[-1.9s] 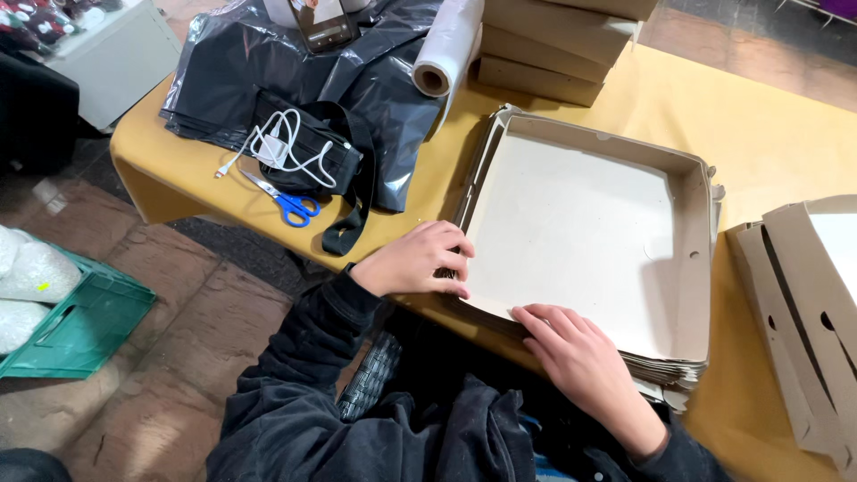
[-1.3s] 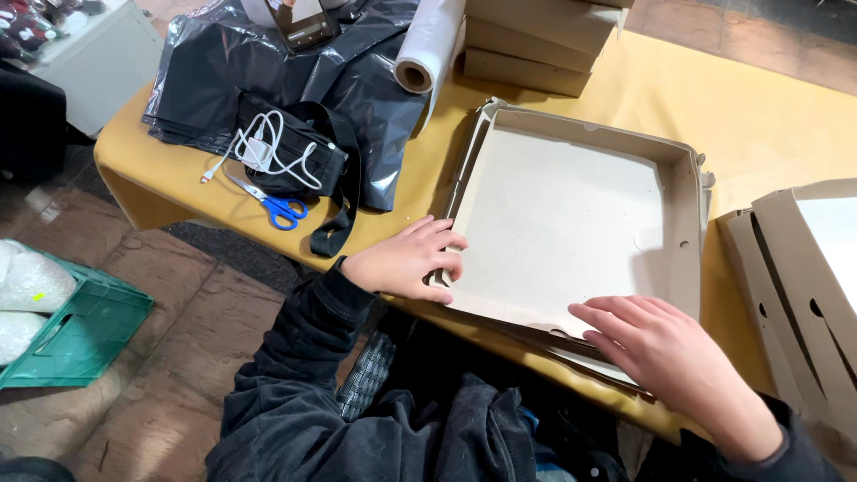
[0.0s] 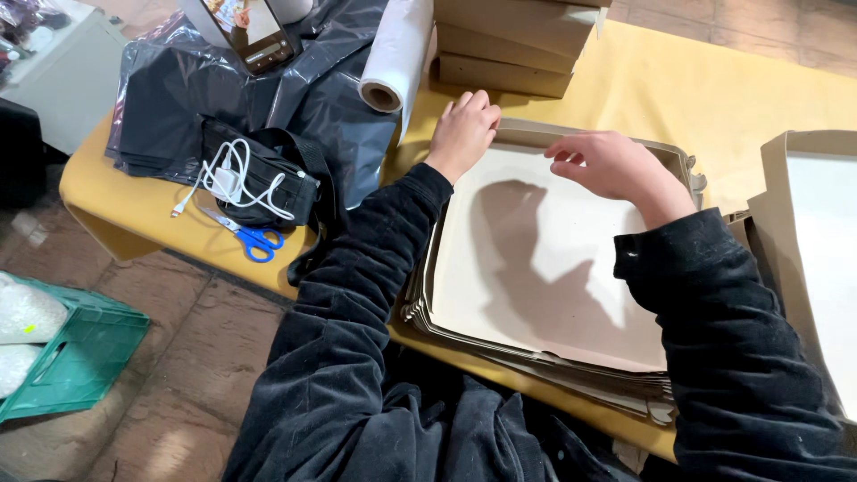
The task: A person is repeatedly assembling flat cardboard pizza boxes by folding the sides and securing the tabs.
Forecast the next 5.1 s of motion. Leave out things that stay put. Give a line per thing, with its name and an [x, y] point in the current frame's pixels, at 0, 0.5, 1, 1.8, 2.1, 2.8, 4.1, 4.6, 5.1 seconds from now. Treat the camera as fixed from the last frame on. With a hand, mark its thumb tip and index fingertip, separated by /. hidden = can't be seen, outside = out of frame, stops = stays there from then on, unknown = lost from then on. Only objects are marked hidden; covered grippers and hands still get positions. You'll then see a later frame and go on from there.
brown cardboard pizza box tray: [822, 254] [822, 254] [822, 254] [822, 254] [822, 254] [822, 254] [822, 254] [822, 254] outside
left hand: [489, 125]/[487, 129] [478, 120]/[482, 131] [481, 134]/[475, 122] [592, 161]/[592, 146] [642, 164]/[651, 147] [677, 160]/[680, 161] [668, 172]/[666, 166] [656, 185]/[686, 143] [586, 251]/[621, 214]
right hand: [553, 165]/[547, 163] [567, 171]/[562, 162] [660, 183]/[674, 157] [648, 203]/[669, 162] [650, 200]/[674, 160] [676, 191]/[696, 169] [667, 262]/[685, 223] [807, 387]/outside outside

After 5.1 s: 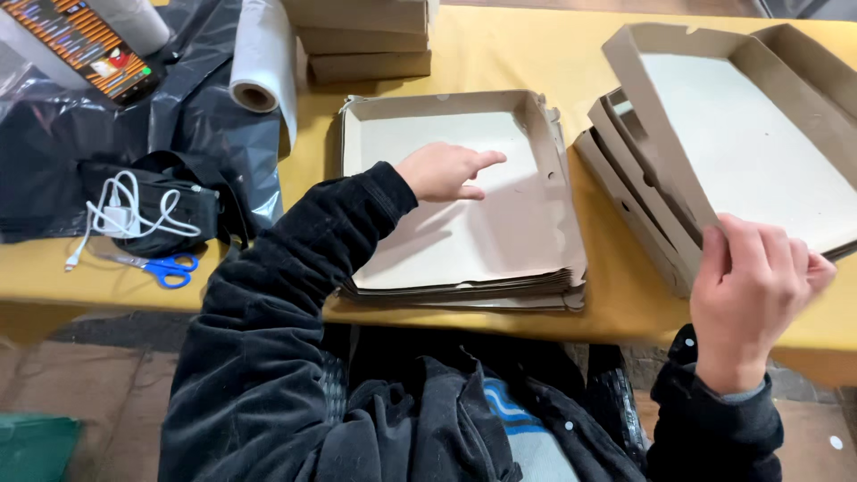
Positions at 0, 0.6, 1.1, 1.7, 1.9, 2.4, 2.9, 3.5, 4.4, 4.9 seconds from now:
brown cardboard pizza box tray: [743, 141] [513, 174] [456, 204] [460, 195] [455, 195] [448, 199] [444, 201] [446, 197] stops
left hand: [481, 197]/[499, 159] [402, 287]/[414, 253] [385, 291]/[381, 264] [361, 280]/[369, 287] [356, 278]/[363, 284] [361, 276]/[366, 288] [404, 273]/[397, 273] [565, 271]/[563, 264] [547, 273]/[547, 258] [404, 199]/[401, 188]
right hand: [707, 224]/[709, 227] [582, 282]/[583, 282] [543, 286]/[539, 283] [576, 262]/[576, 249] [576, 261]/[567, 246] [562, 267]/[553, 255] [570, 267]/[568, 248] [570, 263]/[573, 246] [585, 259]/[575, 249] [551, 214]/[547, 203]

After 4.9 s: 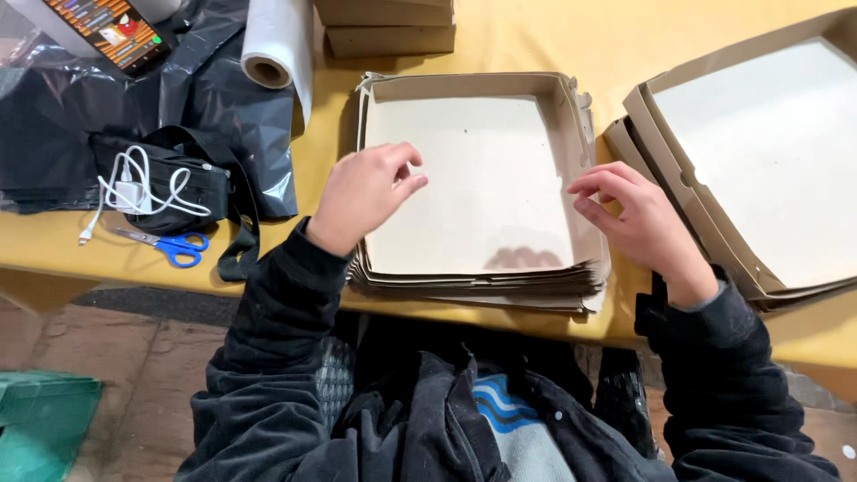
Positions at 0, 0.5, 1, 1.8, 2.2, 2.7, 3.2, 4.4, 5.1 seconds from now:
brown cardboard pizza box tray: [471, 177] [476, 180] [476, 180] [473, 176] [478, 176] [479, 176] [477, 178] [489, 176] [489, 176]
brown cardboard pizza box tray: [770, 158] [770, 158] [770, 158] [770, 158] [770, 158] [770, 158] [770, 158] [793, 154] [819, 130]
left hand: [424, 180]/[420, 168] [392, 84]/[389, 76] [393, 71]/[396, 73] [388, 91]/[378, 78] [524, 87]/[532, 69] [568, 86]/[562, 83] [555, 92]/[553, 86] [687, 149]/[688, 140] [757, 106]/[742, 102]
right hand: [579, 203]/[576, 190] [552, 117]/[554, 104] [577, 112]/[581, 90] [573, 111]/[574, 96] [571, 110]/[571, 91] [575, 109]/[572, 94] [567, 111]/[567, 96] [618, 225]/[617, 211] [620, 253]/[616, 237]

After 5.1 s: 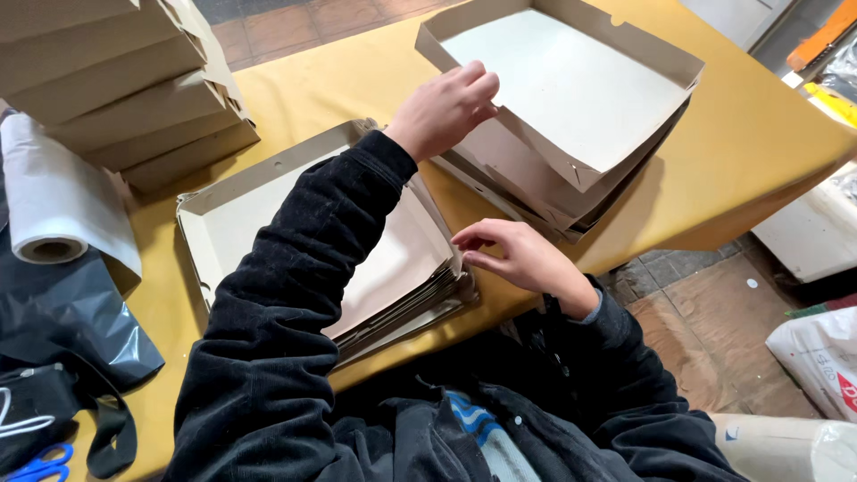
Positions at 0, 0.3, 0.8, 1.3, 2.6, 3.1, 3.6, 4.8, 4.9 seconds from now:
brown cardboard pizza box tray: [562, 87] [510, 80] [367, 131] [319, 215] [328, 247] [327, 245] [315, 246] [308, 258] [307, 259]
left hand: [492, 99]/[482, 100] [448, 111]/[440, 86] [341, 204]/[296, 185] [289, 304]/[258, 304] [444, 289]/[437, 289] [416, 302]/[406, 298] [224, 352]/[230, 345] [250, 369]/[253, 354] [248, 383]/[247, 357]
right hand: [461, 257]/[454, 245] [459, 259]/[452, 250] [449, 258]/[447, 234] [430, 236]/[443, 206] [446, 257]/[432, 230] [458, 255]/[441, 227] [446, 241]/[417, 217] [312, 393]/[294, 377] [314, 394]/[295, 381]

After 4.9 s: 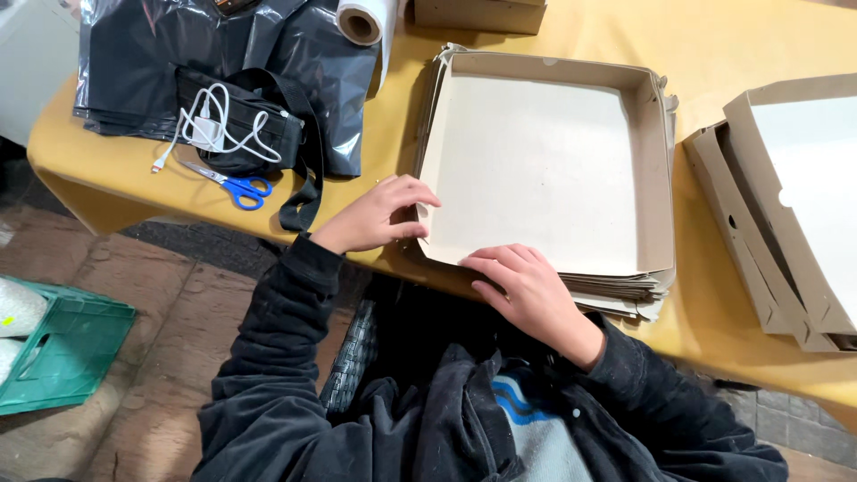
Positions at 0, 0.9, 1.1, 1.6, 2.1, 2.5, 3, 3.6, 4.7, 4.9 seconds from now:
left hand: [432, 234]/[438, 213] [425, 252]/[436, 208] [435, 213]/[442, 183] [457, 249]/[465, 222] [457, 254]/[464, 209] [453, 256]/[459, 203] [456, 204]/[464, 173] [463, 61]/[463, 46] [447, 69]/[436, 58] [449, 72]/[433, 61]
right hand: [473, 282]/[466, 261] [490, 313]/[471, 265] [528, 311]/[510, 273] [669, 269]/[666, 259] [665, 297]/[652, 288] [662, 299]/[645, 287] [683, 232]/[666, 213] [611, 114]/[602, 105] [626, 89]/[612, 86] [651, 74]/[645, 55]

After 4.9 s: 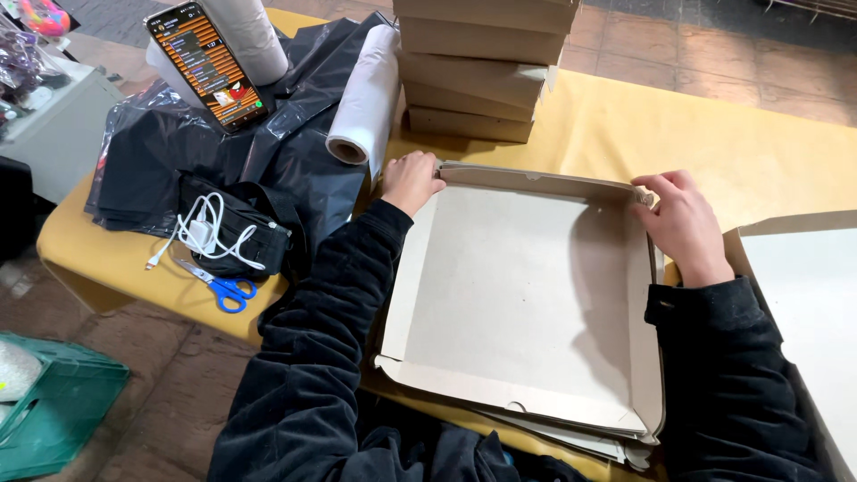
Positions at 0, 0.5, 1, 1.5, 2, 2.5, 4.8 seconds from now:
left hand: [443, 184]/[427, 174] [521, 194]/[527, 172] [629, 212]/[641, 200] [632, 205]/[637, 191] [561, 208]/[578, 171] [476, 205]/[473, 165] outside
right hand: [637, 208]/[631, 188] [640, 200]/[639, 188] [653, 208]/[652, 188] [644, 219]/[650, 207] [648, 227]/[636, 192] [613, 223]/[614, 188] unknown

